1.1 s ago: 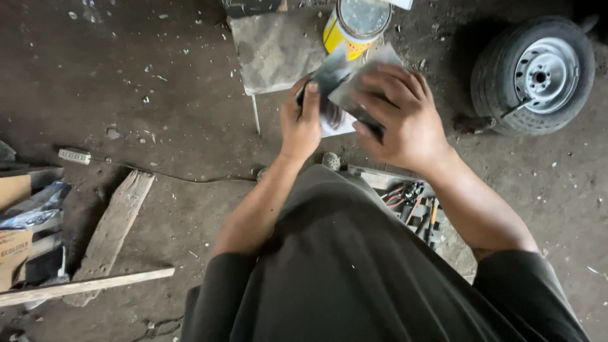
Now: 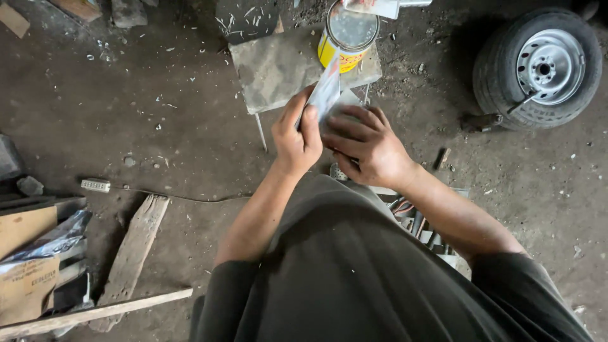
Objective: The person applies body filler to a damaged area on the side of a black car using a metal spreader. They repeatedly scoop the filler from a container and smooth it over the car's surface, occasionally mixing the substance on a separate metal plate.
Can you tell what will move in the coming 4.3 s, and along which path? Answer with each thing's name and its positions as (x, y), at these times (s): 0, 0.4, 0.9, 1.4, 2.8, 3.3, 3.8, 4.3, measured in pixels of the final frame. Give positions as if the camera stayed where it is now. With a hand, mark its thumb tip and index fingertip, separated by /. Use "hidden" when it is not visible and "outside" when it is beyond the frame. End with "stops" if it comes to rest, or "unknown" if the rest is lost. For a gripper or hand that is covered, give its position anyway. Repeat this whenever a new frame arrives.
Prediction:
metal spreader with black grip: (346, 116) (366, 116) (358, 97) (348, 101) (363, 120) (344, 109) (349, 108) (377, 108)
left hand: (309, 103)/(313, 85) (290, 87)/(301, 78) (302, 95)/(299, 83) (307, 102)/(309, 95) (284, 89)/(297, 80) (306, 96)/(309, 91) (313, 98)/(318, 94) (282, 89)/(296, 82)
right hand: (340, 155)/(327, 136) (372, 137)/(370, 120) (348, 142)/(341, 117) (348, 143)/(342, 115) (369, 140)/(356, 117) (351, 140)/(343, 118) (356, 140)/(346, 116) (377, 137)/(368, 117)

